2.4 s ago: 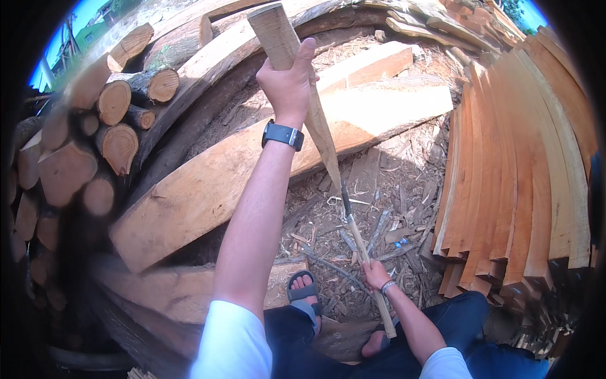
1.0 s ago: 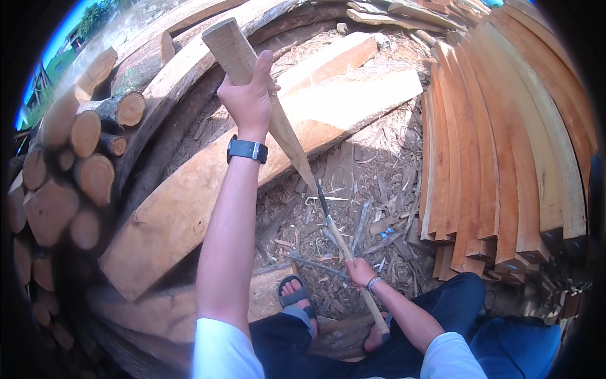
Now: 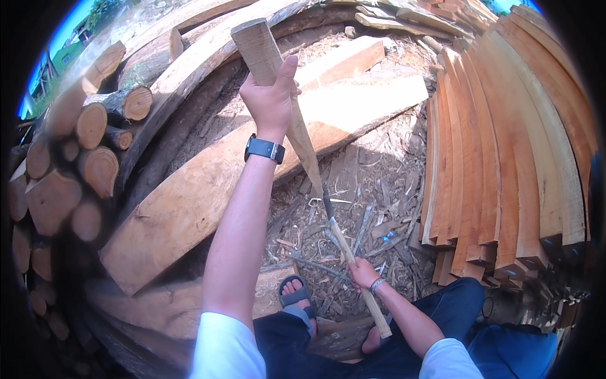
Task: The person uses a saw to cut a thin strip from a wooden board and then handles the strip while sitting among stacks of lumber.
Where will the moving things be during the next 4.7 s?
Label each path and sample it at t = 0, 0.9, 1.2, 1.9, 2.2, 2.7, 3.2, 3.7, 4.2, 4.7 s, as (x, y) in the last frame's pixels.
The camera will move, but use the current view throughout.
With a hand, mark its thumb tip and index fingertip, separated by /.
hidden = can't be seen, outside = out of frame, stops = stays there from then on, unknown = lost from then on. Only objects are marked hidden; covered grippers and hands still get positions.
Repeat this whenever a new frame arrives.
pointed wooden stake: (296, 123) (282, 124) (287, 121) (287, 122) (280, 127) (282, 126) stops
long wooden-handled knife: (347, 251) (361, 214) (353, 256) (353, 243) (354, 228) (352, 260) (351, 249) (353, 258) (351, 256) (351, 244)
left hand: (294, 56)/(285, 66) (275, 60)/(268, 70) stops
right hand: (349, 259)/(350, 268) (357, 243)/(363, 243) (355, 266)/(362, 268) (354, 260)/(360, 260) (352, 255)/(359, 256) (355, 264)/(361, 265) stops

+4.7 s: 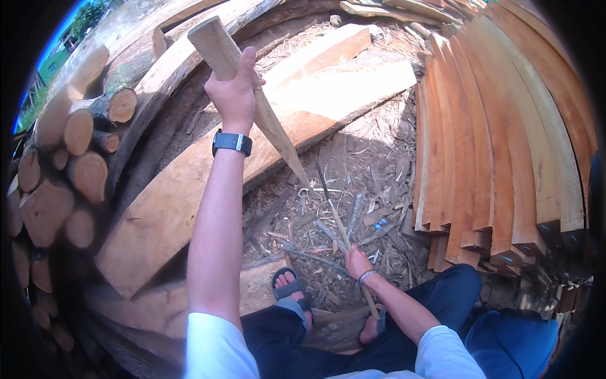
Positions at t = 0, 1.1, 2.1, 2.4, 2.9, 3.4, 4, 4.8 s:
pointed wooden stake: (264, 116) (273, 110) (268, 113) (266, 113) (276, 110) (275, 111) (275, 111) (262, 113)
long wooden-handled knife: (343, 234) (343, 239) (341, 243) (343, 211) (342, 249) (346, 249) (343, 241) (343, 246)
left hand: (252, 50)/(247, 61) (272, 50)/(270, 60) (260, 52)/(258, 68) (260, 53)/(257, 70) (276, 51)/(272, 66) (272, 50)/(268, 64) (266, 45)/(256, 57) (247, 49)/(240, 59)
right hand: (346, 253)/(351, 255) (343, 253)/(349, 255) (343, 254)/(350, 253) (342, 239)/(348, 240) (341, 264)/(346, 266) (347, 259)/(350, 259) stops

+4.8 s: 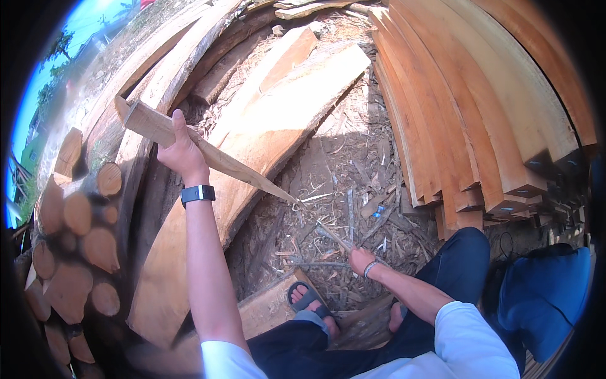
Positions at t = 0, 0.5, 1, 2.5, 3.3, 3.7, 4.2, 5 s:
long wooden-handled knife: (345, 246) (331, 235) (339, 247) (339, 240) (336, 240) (335, 231) (346, 248) (336, 237)
left hand: (178, 111)/(179, 119) (174, 117)/(178, 126) (179, 109)/(180, 117) (189, 108)/(192, 117) (186, 116)/(189, 125) (187, 112)/(191, 122) (184, 124)/(193, 132) (190, 114)/(195, 120)
right hand: (347, 256)/(354, 253) (339, 250)/(345, 249) (337, 254)/(342, 259) (346, 250)/(353, 249) (342, 252)/(348, 250) stops

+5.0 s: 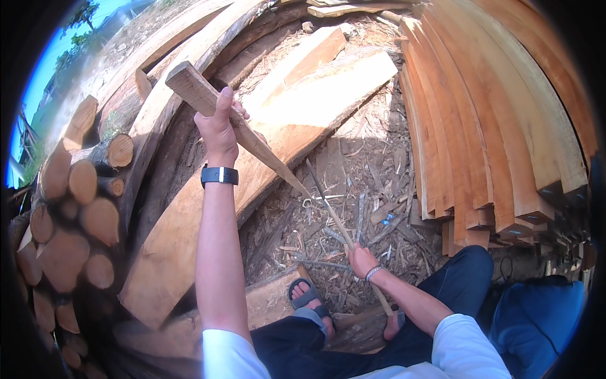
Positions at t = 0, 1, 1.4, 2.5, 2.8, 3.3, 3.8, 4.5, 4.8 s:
pointed wooden stake: (248, 139) (247, 138) (246, 137) (230, 119) (231, 123) (239, 118) (229, 127) (233, 132) (233, 133)
long wooden-handled knife: (347, 237) (347, 232) (354, 245) (361, 257) (372, 250) (360, 256) (358, 235) (358, 237) (357, 247)
left hand: (228, 88)/(230, 96) (223, 83)/(219, 91) (221, 81)/(218, 90) (227, 78)/(226, 87) (226, 80)/(224, 91) (239, 74)/(236, 85) (225, 79)/(224, 89) stops
right hand: (351, 253)/(357, 254) (353, 253)/(359, 252) (356, 260)/(361, 259) (373, 284)/(368, 280) (383, 279)/(378, 279) (376, 285)/(378, 287) (376, 279)/(384, 279) stops

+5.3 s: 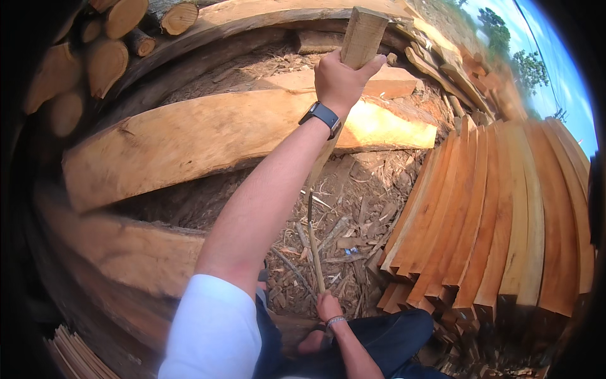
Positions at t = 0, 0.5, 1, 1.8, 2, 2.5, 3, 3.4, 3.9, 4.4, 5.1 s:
pointed wooden stake: (339, 102) (335, 103) (336, 104) (338, 106) (339, 107) (338, 104) (408, 141) (431, 212) (439, 222) (439, 231) (440, 230)
long wooden-handled knife: (316, 261) (311, 258) (340, 242) (311, 257) (314, 260) (309, 256) (325, 264) (386, 257) (409, 284) (418, 261) (403, 262)
left hand: (386, 63)/(363, 62) (375, 60)/(355, 63) (378, 60)/(357, 59) (380, 64)/(361, 63) (383, 65)/(363, 64) (383, 66)/(359, 63) (435, 140)/(440, 91) (440, 210)/(465, 189) (446, 223)/(473, 205) (445, 231)/(471, 216) (444, 232)/(470, 216)
right hand: (318, 294)/(324, 297) (315, 294)/(320, 296) (328, 278)/(322, 285) (312, 291)/(317, 294) (316, 284)/(311, 291) (308, 289)/(313, 292) (328, 288)/(327, 270) (406, 260)/(378, 253) (376, 292)/(400, 273) (379, 273)/(418, 252) (370, 274)/(415, 251)

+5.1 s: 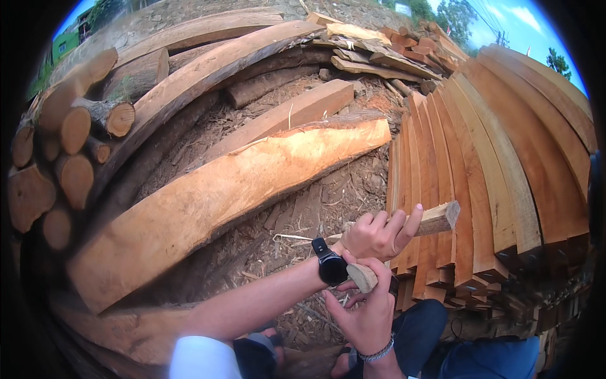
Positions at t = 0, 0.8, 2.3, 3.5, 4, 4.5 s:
pointed wooden stake: (390, 228) (393, 233) (227, 167) (244, 154) (243, 149) (238, 150)
long wooden-handled knife: (356, 275) (360, 273) (335, 255) (312, 270) (319, 268) (312, 281)
left hand: (398, 227)/(413, 202) (401, 231)/(418, 208) (210, 108)/(197, 114) (240, 94)/(229, 103) (248, 91)/(235, 100) (244, 93)/(230, 101)
right hand: (330, 295)/(362, 261) (332, 296)/(363, 262) (336, 301)/(340, 283) (325, 314)/(331, 311) (330, 320)/(337, 317) (328, 324)/(334, 321)

